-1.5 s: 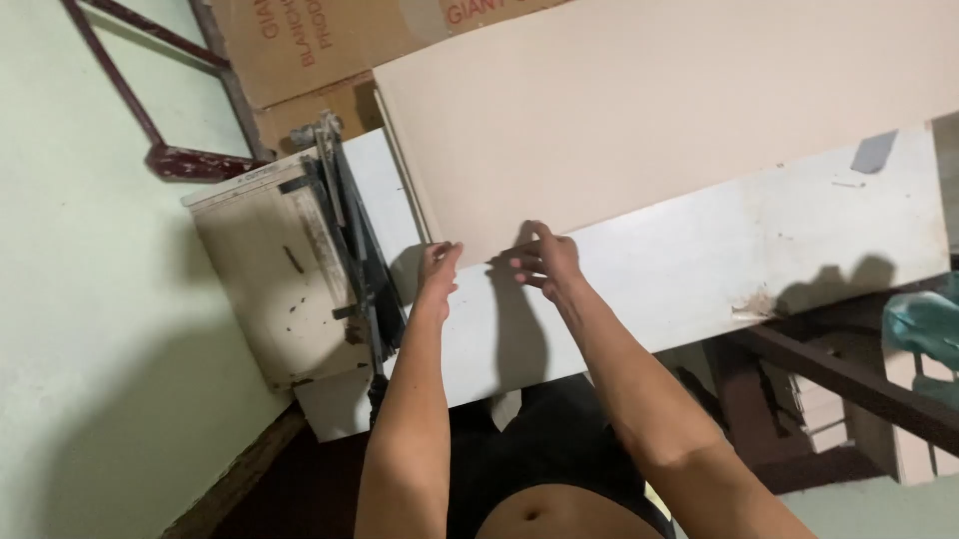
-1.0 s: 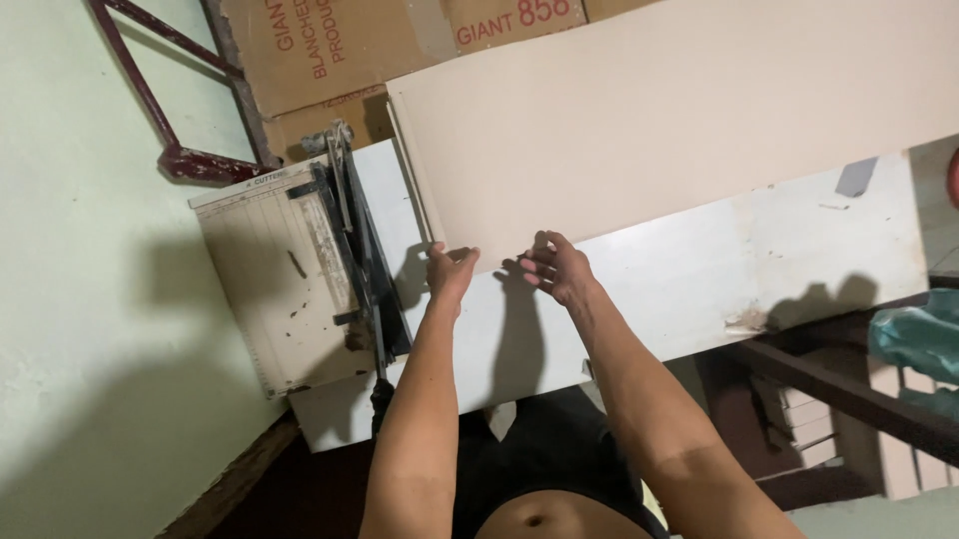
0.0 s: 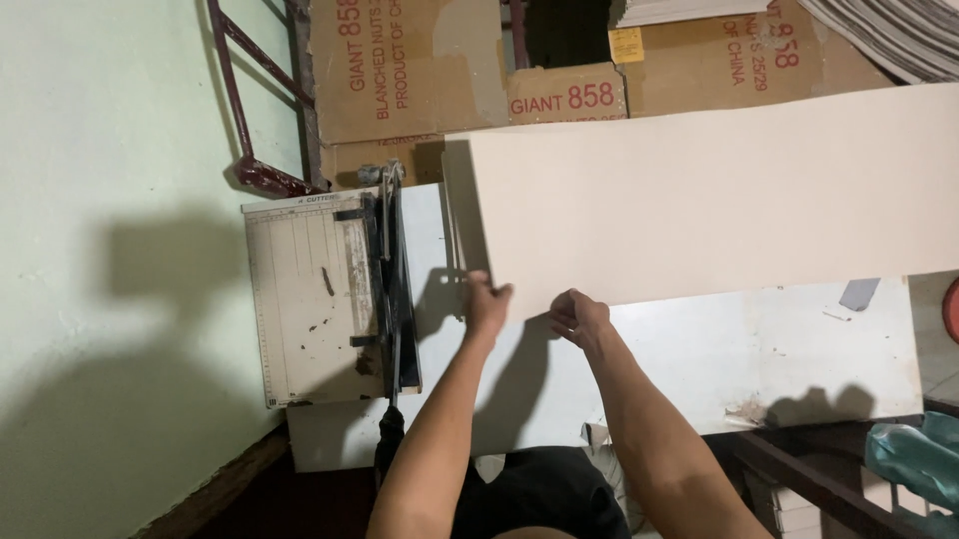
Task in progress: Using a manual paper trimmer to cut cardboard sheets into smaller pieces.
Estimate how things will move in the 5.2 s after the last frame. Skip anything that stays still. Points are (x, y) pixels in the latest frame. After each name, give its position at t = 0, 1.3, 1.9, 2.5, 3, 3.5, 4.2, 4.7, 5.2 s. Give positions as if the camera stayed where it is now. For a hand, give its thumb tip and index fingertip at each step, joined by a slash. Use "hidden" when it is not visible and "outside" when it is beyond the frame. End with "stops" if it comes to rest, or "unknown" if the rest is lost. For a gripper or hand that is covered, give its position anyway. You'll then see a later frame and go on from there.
large beige cardboard sheet: (727, 202) (593, 347) (554, 303) (527, 305) (527, 308) (586, 312) (539, 306) (527, 302) (591, 307)
trimmer blade arm with black handle: (394, 329) (394, 329) (394, 329) (354, 354) (392, 344) (397, 347) stops
narrow beige cardboard strip: hidden hidden hidden hidden hidden (352, 300) (299, 306) stops
left hand: (509, 285)/(485, 275) (300, 496)/(307, 465) (369, 353)/(364, 308) (378, 357)/(370, 301) (379, 357)/(373, 292) (368, 389)/(362, 393) (382, 362)/(373, 297) (380, 355)/(376, 292) (366, 399)/(365, 401)
right hand: (570, 294)/(562, 302) (458, 412)/(457, 420) (444, 374)/(439, 387) (312, 482)/(373, 421) (382, 456)/(406, 410) (484, 360)/(503, 375) (450, 370)/(447, 386) (387, 456)/(408, 406) (494, 359)/(500, 369)

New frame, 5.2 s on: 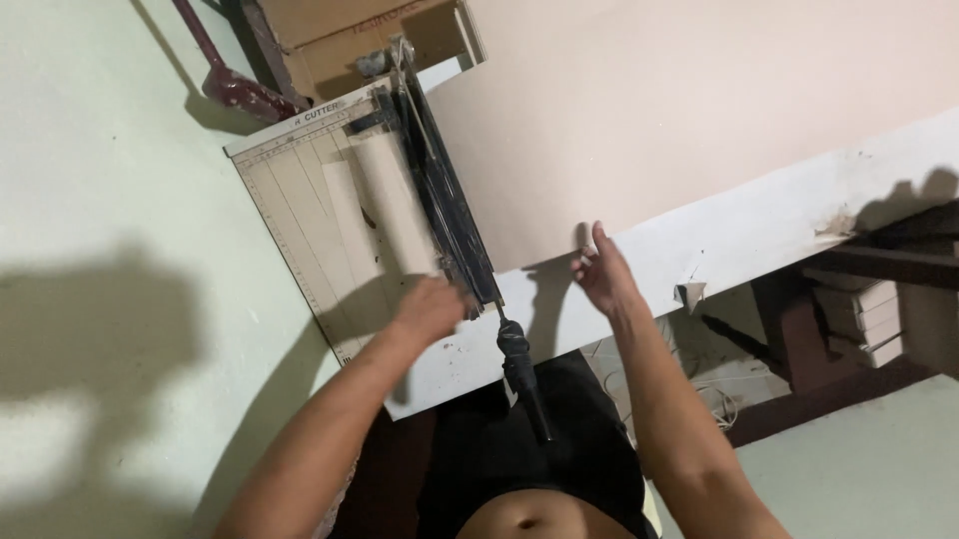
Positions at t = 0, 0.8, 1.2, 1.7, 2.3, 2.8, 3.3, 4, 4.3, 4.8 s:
large beige cardboard sheet: (697, 132) (655, 134) (652, 135) (684, 129) (685, 153) (662, 135) (673, 120) (669, 141) (654, 129) (652, 125)
narrow beige cardboard strip: (399, 210) (357, 218) (357, 218) (357, 218) hidden hidden hidden hidden hidden hidden
narrow beige cardboard strip: hidden hidden hidden (439, 180) (351, 216) (351, 216) (351, 216) hidden hidden hidden
narrow beige cardboard strip: hidden hidden hidden hidden hidden hidden (439, 169) (353, 217) stops
left hand: (460, 312)/(456, 315) (467, 266)/(437, 194) (467, 267)/(437, 192) (477, 271)/(483, 255) (440, 261)/(430, 218) (466, 264)/(435, 191) (436, 218)/(454, 209) (460, 261)/(436, 206) (468, 263)/(438, 194) (467, 263)/(442, 194)
right hand: (592, 226)/(590, 240) (550, 252)/(548, 269) (495, 373)/(512, 309) (545, 323)/(544, 292) (565, 265)/(563, 280) (500, 346)/(524, 278) (513, 375)/(536, 312) (562, 255)/(560, 273) (550, 242)/(551, 272) (516, 353)/(521, 301)

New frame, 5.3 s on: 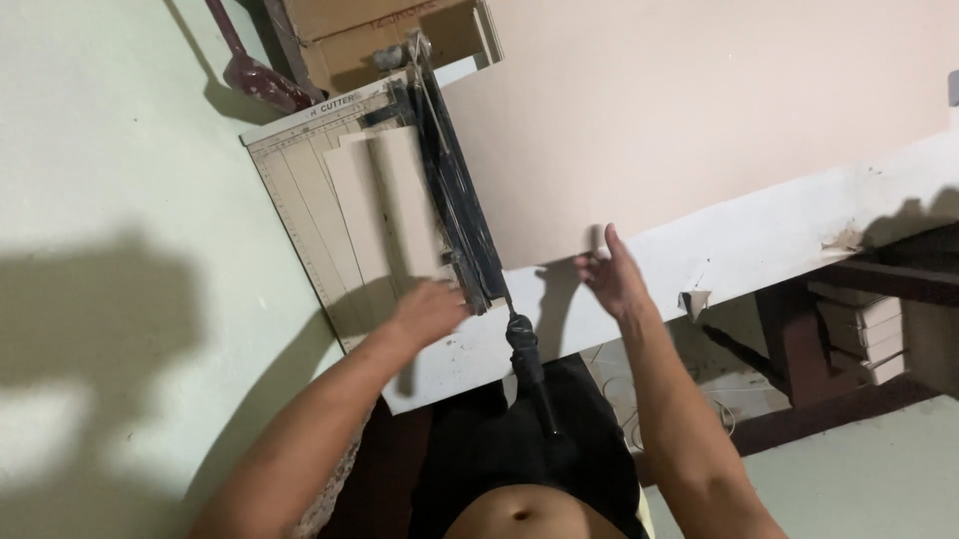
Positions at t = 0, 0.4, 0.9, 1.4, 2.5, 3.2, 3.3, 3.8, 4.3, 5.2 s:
large beige cardboard sheet: (689, 142) (652, 148) (642, 141) (661, 141) (633, 132) (639, 151) (650, 140) (664, 147) (659, 172) (634, 142)
narrow beige cardboard strip: (411, 210) (358, 210) (358, 210) (358, 210) hidden hidden hidden hidden hidden hidden
narrow beige cardboard strip: hidden hidden hidden (453, 184) (355, 211) (355, 211) (355, 211) (355, 211) hidden hidden
narrow beige cardboard strip: hidden hidden hidden hidden hidden hidden hidden (453, 186) (355, 209) (355, 209)
left hand: (450, 315)/(445, 322) (469, 257)/(448, 202) (472, 258)/(448, 189) (468, 240)/(480, 227) (483, 247)/(449, 179) (474, 255)/(443, 186) (473, 258)/(445, 188) (496, 278)/(500, 246) (407, 288)/(412, 272) (475, 263)/(447, 192)
right hand: (602, 231)/(593, 250) (570, 253)/(565, 269) (511, 366)/(531, 295) (528, 351)/(538, 304) (564, 246)/(560, 262) (515, 364)/(522, 308) (517, 369)/(522, 310) (538, 335)/(552, 292) (590, 272)/(598, 284) (523, 356)/(527, 306)

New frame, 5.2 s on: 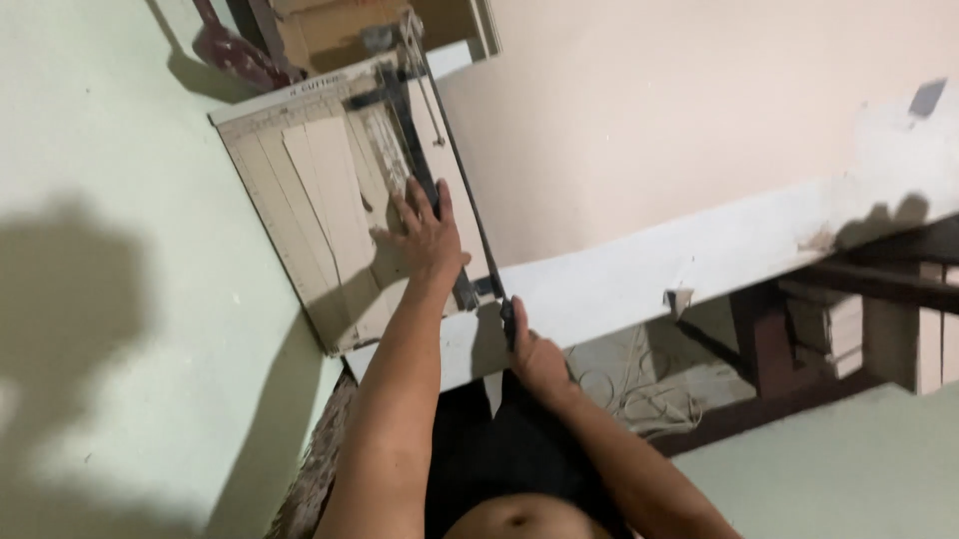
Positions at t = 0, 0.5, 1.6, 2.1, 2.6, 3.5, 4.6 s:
large beige cardboard sheet: (637, 142) (653, 141) (615, 139) (616, 137) (639, 132) (608, 139) (631, 153)
narrow beige cardboard strip: hidden (414, 196) (342, 203) (342, 203) (342, 203) hidden hidden
narrow beige cardboard strip: hidden hidden hidden hidden (440, 176) (336, 202) hidden
left hand: (466, 260)/(439, 186) (464, 300)/(450, 309) (467, 242)/(440, 174) (461, 248)/(436, 176) (484, 264)/(482, 266) (462, 255)/(433, 187) (389, 303)/(394, 299)
right hand: (516, 357)/(521, 306) (590, 227)/(598, 242) (552, 243)/(549, 242) (507, 360)/(516, 303) (553, 281)/(553, 279) (527, 275)/(532, 278) (594, 245)/(600, 260)

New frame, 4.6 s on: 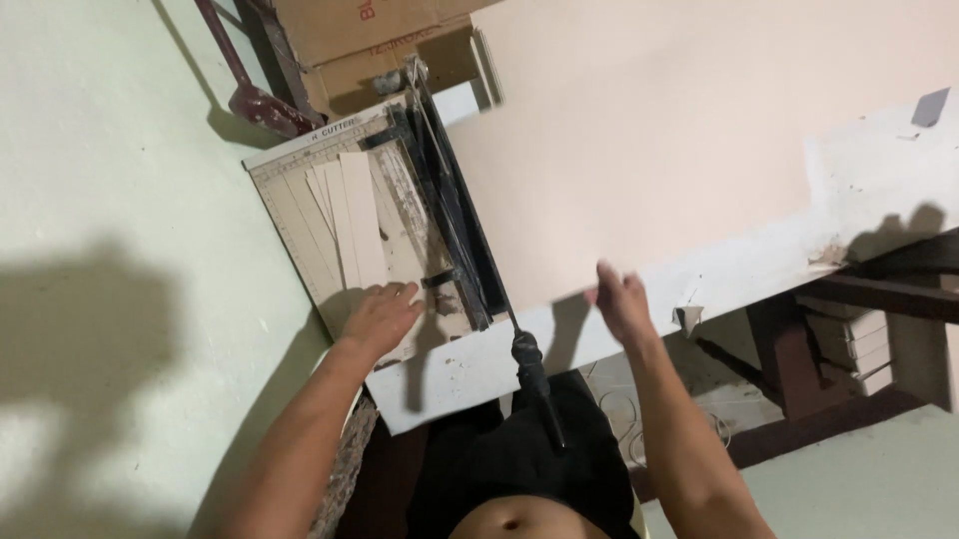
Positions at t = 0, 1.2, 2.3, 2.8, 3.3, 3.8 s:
large beige cardboard sheet: (629, 172) (600, 167) (605, 160) (591, 168) stops
narrow beige cardboard strip: hidden hidden hidden hidden (406, 221) (361, 226)
left hand: (403, 321)/(408, 317) (472, 265)/(460, 207) (479, 273)/(450, 208) (478, 274)/(452, 207) (453, 325)/(449, 327) (478, 265)/(451, 207)
right hand: (597, 262)/(604, 275) (513, 368)/(526, 320) (551, 262)/(550, 290) (526, 362)/(534, 315) (589, 242)/(602, 253) (558, 262)/(555, 275)

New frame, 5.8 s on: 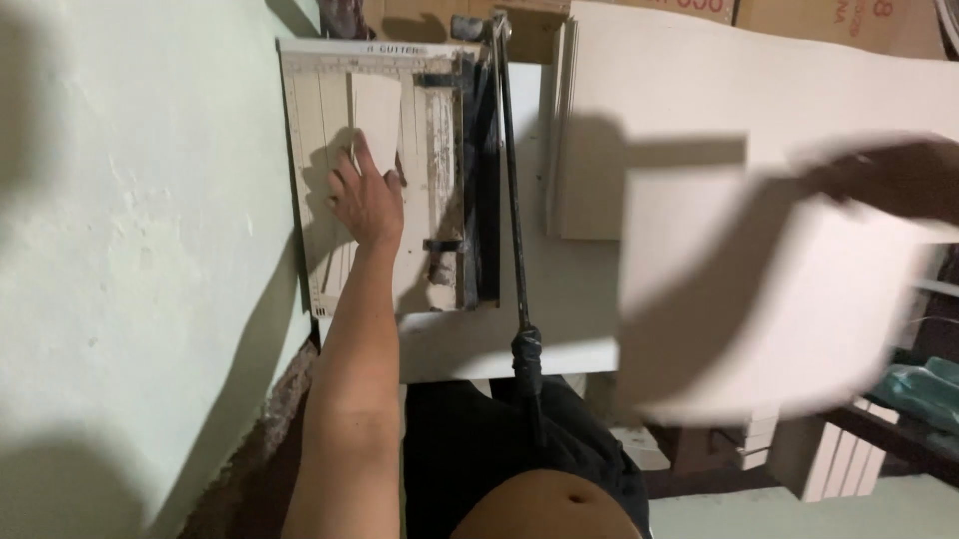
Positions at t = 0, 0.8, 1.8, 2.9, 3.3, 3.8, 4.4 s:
large beige cardboard sheet: hidden (680, 155) (687, 169) (619, 203) (626, 200) (617, 201) (611, 203)
stack of beige cardboard strips: (369, 162) (385, 172) (389, 163) stops
left hand: (393, 176)/(357, 138) (393, 271)/(357, 230) (421, 268)/(401, 229) (487, 253)/(485, 198) (479, 243)/(478, 171) (479, 243)/(476, 179) (474, 266)/(474, 184)

